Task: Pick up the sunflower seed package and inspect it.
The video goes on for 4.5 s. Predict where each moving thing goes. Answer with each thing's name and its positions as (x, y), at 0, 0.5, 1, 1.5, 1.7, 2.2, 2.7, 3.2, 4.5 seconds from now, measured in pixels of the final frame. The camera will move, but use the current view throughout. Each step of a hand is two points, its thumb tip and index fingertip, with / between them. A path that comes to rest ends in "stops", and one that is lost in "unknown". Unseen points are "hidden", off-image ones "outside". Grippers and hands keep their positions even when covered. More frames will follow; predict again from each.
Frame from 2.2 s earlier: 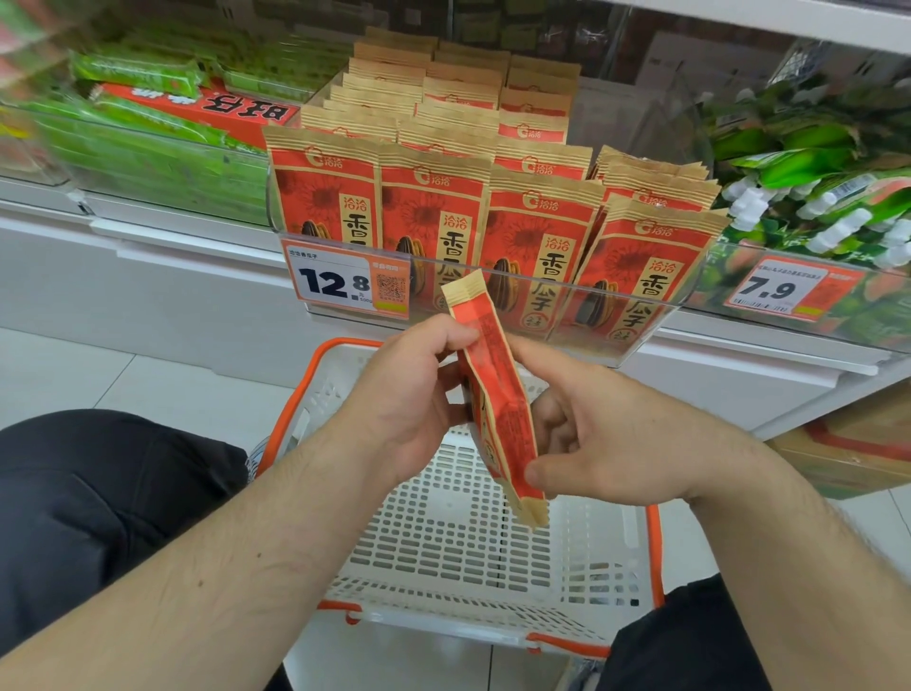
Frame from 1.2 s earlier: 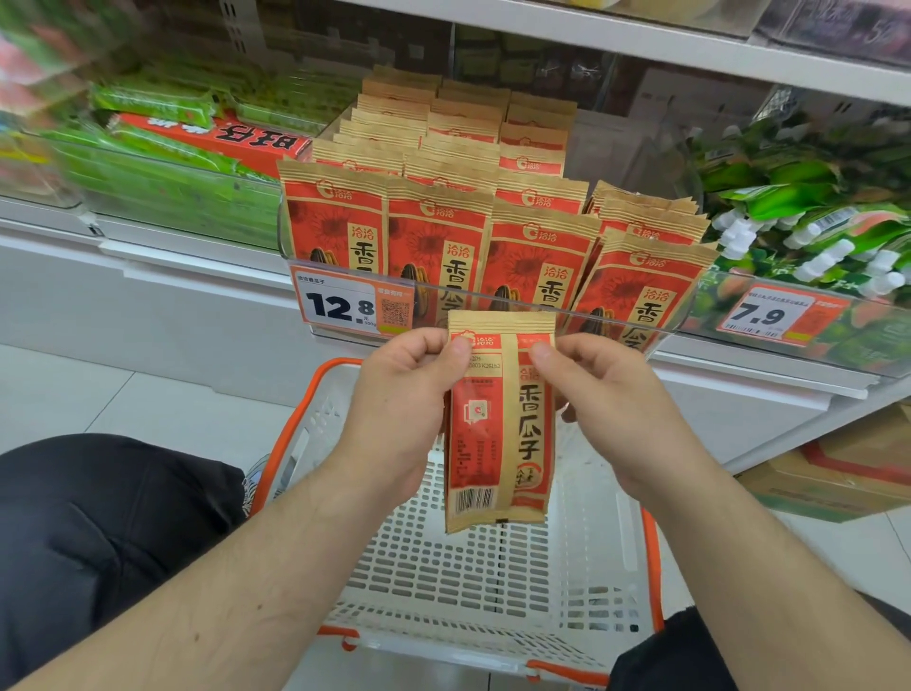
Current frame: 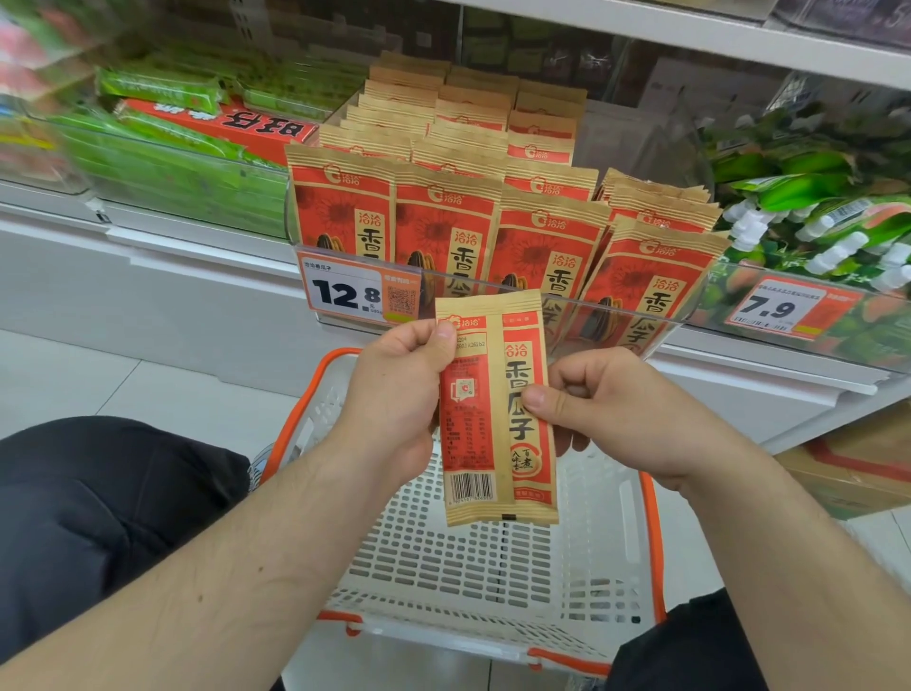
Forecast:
red and tan sunflower seed packet: (497, 409) (490, 402) (488, 398) (493, 415) (492, 423) (511, 444) (508, 440) (495, 412) (527, 398)
left hand: (452, 326)/(470, 334) (439, 322)/(458, 328) (438, 324)/(457, 322) (505, 340)/(463, 366) (507, 353)/(466, 370) (524, 380)/(512, 391) (510, 368)/(503, 379) (472, 339)/(480, 344) (543, 450)/(495, 411)
right hand: (520, 396)/(532, 421) (518, 450)/(516, 429) (533, 491)/(504, 408) (511, 520)/(483, 420) (487, 438)/(483, 422) (534, 357)/(536, 399) (518, 405)/(509, 390) (526, 509)/(452, 367) (528, 399)/(550, 403)

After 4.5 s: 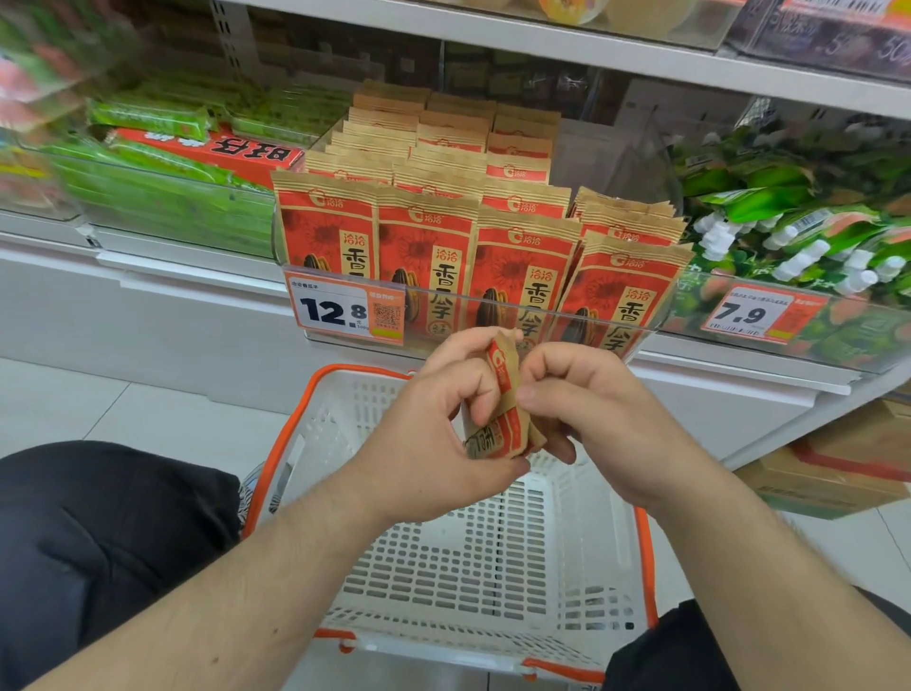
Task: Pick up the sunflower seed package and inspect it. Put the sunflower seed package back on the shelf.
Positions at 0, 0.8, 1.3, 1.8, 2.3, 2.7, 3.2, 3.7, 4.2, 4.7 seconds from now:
red and tan sunflower seed packet: (507, 406) (509, 413) (475, 383) (574, 323) (776, 104) (627, 151) (581, 183) (582, 159) stops
red and tan sunflower seed packet: hidden hidden hidden hidden hidden hidden (630, 181) (630, 181) (630, 181) (620, 158)
left hand: (524, 457)/(476, 420) (514, 422)/(469, 393) (491, 380)/(488, 339) (537, 273)/(546, 278) (609, 100)/(592, 71) (639, 187)/(607, 214) (635, 198)/(604, 222) (634, 201)/(602, 219) (634, 200)/(599, 215) (636, 187)/(568, 217)
right hand: (507, 407)/(528, 411) (517, 415)/(527, 416) (500, 456)/(532, 395) (587, 302)/(596, 289) (777, 133)/(795, 101) (645, 157)/(633, 143) (616, 138)/(609, 140) (592, 154)/(583, 151) (576, 147)/(580, 163) (579, 141)/(578, 161)

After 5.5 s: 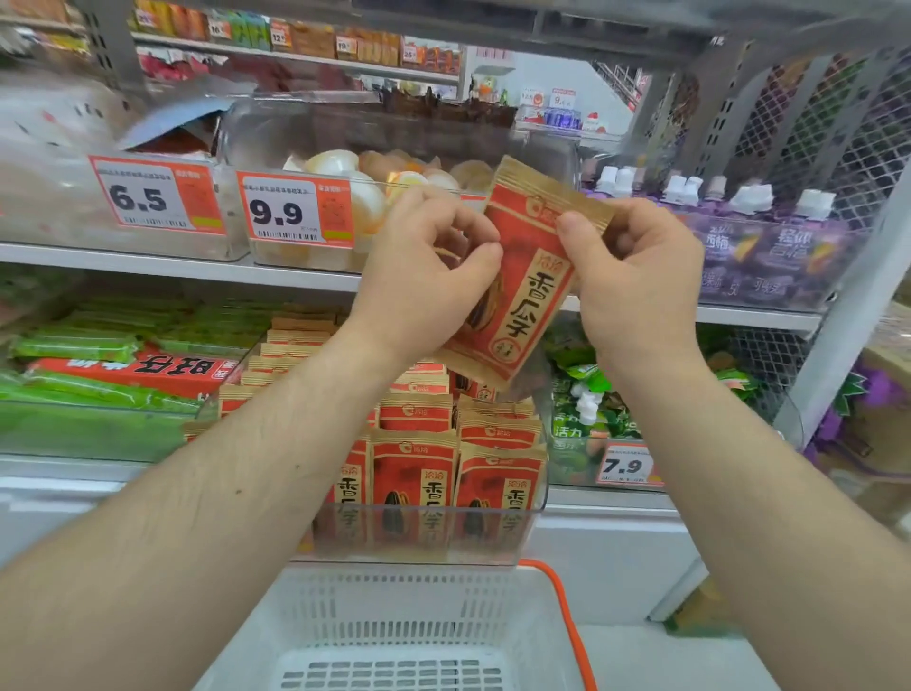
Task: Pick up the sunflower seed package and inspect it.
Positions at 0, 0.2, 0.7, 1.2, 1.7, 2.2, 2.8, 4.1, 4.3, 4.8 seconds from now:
red and tan sunflower seed packet: (521, 276) (485, 386) (413, 624) (395, 673) (384, 656) (382, 661) (375, 655) outside outside outside
left hand: (495, 244)/(497, 241) (482, 309)/(446, 317) (405, 503)/(420, 508) (391, 561)/(401, 557) (369, 549)/(386, 544) (365, 550)/(381, 547) (351, 549)/(379, 548) (437, 629)/(425, 638) (426, 614)/(423, 628) (411, 597)/(409, 612)
right hand: (561, 211)/(564, 217) (537, 273)/(538, 284) (456, 489)/(454, 509) (444, 557)/(443, 606) (420, 612)/(438, 648) (416, 648)/(434, 666) outside/(397, 642) (442, 598)/(442, 635) (429, 621)/(424, 621) (411, 688)/(377, 597)

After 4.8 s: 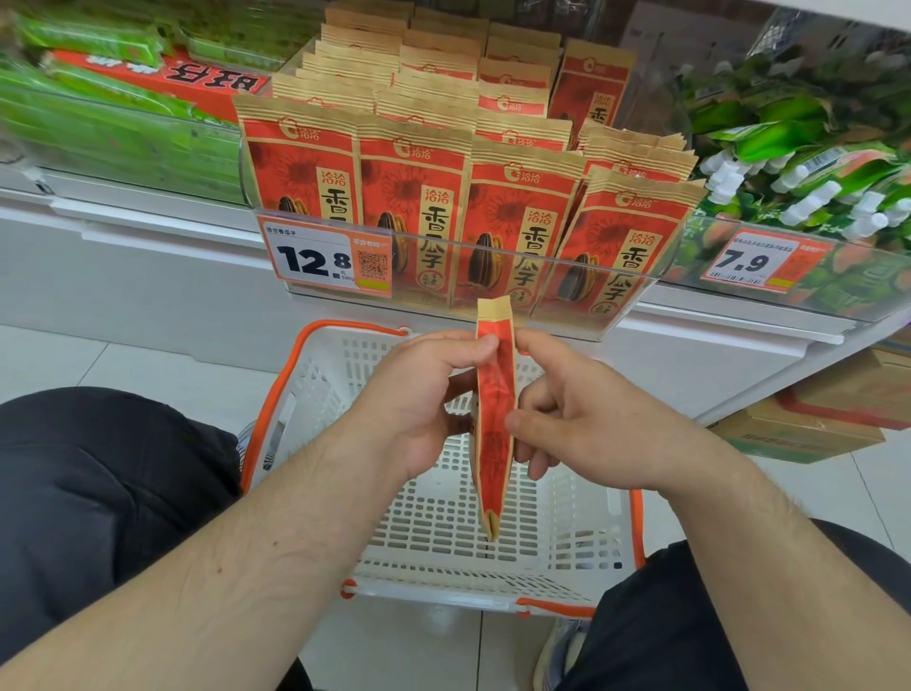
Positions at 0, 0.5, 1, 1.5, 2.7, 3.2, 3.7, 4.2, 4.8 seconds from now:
red and tan sunflower seed packet: (494, 415) (494, 409) (489, 405) (499, 399) (499, 395) (494, 397) (499, 388) (489, 415) (509, 437)
left hand: (501, 340)/(501, 350) (492, 336)/(488, 351) (481, 332)/(489, 350) (481, 322)/(505, 334) (464, 319)/(479, 324) (454, 321)/(470, 321) (452, 320)/(462, 319) (507, 355)/(485, 352) (518, 370)/(513, 380)
right hand: (498, 414)/(468, 331) (495, 456)/(454, 328) (499, 486)/(460, 317) (469, 476)/(488, 332) (519, 376)/(514, 415) (516, 425)/(502, 429) (519, 459)/(500, 422) (491, 424)/(498, 416) (527, 351)/(523, 393)

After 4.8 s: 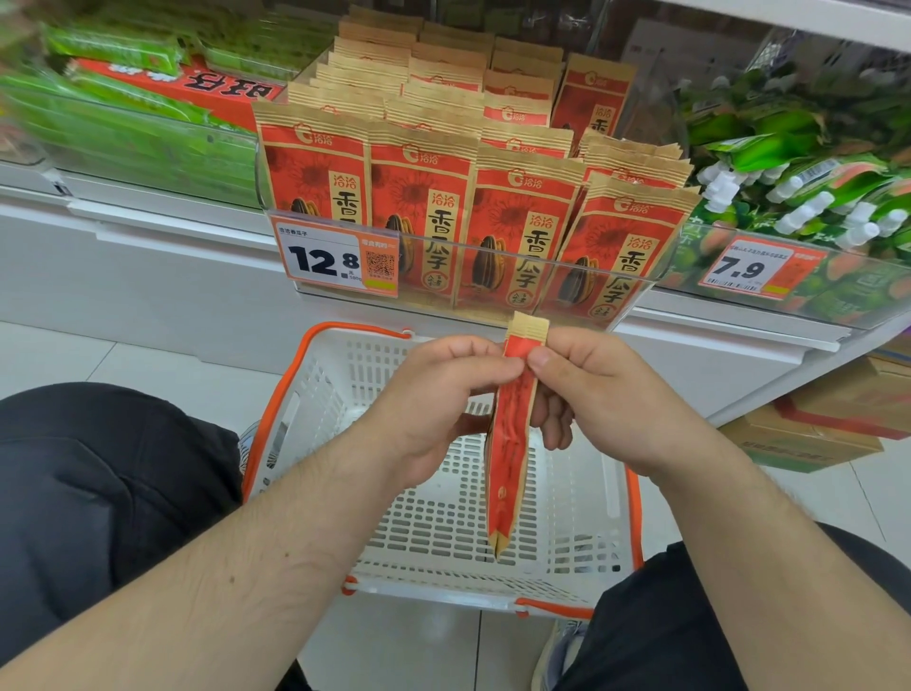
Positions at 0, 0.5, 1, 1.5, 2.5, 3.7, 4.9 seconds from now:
red and tan sunflower seed packet: (510, 432) (502, 421) (490, 395) (485, 391) (517, 394) (486, 398) (487, 406)
left hand: (519, 367)/(514, 376) (506, 353)/(503, 368) (481, 329)/(476, 339) (464, 323)/(465, 331) (530, 426)/(485, 377) (508, 364)/(492, 372) (460, 369)/(507, 387)
right hand: (528, 350)/(524, 390) (508, 398)/(522, 429) (500, 473)/(536, 480) (509, 479)/(532, 489) (543, 377)/(512, 378) (496, 430)/(516, 409) (516, 439)/(507, 373)

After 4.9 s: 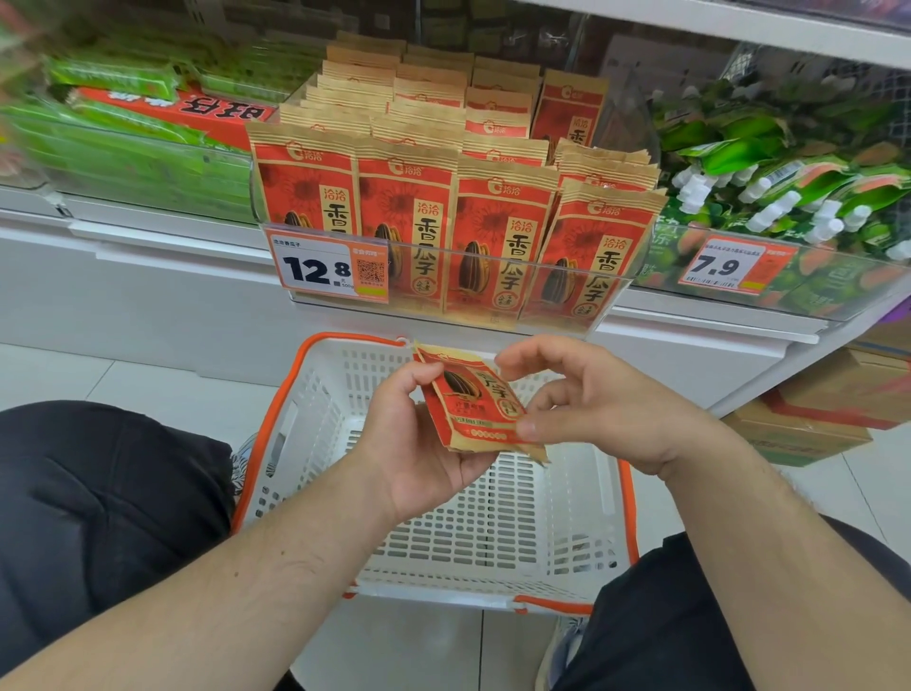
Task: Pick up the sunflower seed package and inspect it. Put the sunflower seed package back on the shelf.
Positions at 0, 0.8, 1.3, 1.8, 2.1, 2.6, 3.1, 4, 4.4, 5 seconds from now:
red and tan sunflower seed packet: (477, 403) (582, 249) (734, 79) (583, 132) (564, 153) (569, 127) stops
red and tan sunflower seed packet: hidden hidden hidden hidden hidden (615, 149) (590, 145) outside (508, 293) (488, 361)
left hand: (449, 369)/(495, 385) (493, 306)/(491, 296) (607, 104)/(591, 64) (631, 196)/(591, 170) (628, 196)/(599, 167) (629, 195)/(600, 160) (629, 193)/(598, 159) outside (494, 196)/(519, 207) (464, 273)/(489, 283)
right hand: (504, 432)/(494, 370) (626, 256)/(632, 237) (775, 106)/(768, 88) (617, 112)/(605, 109) (600, 107)/(597, 109) (576, 106)/(567, 116) (598, 147)/(592, 162) outside (556, 196)/(545, 208) (526, 270)/(522, 309)

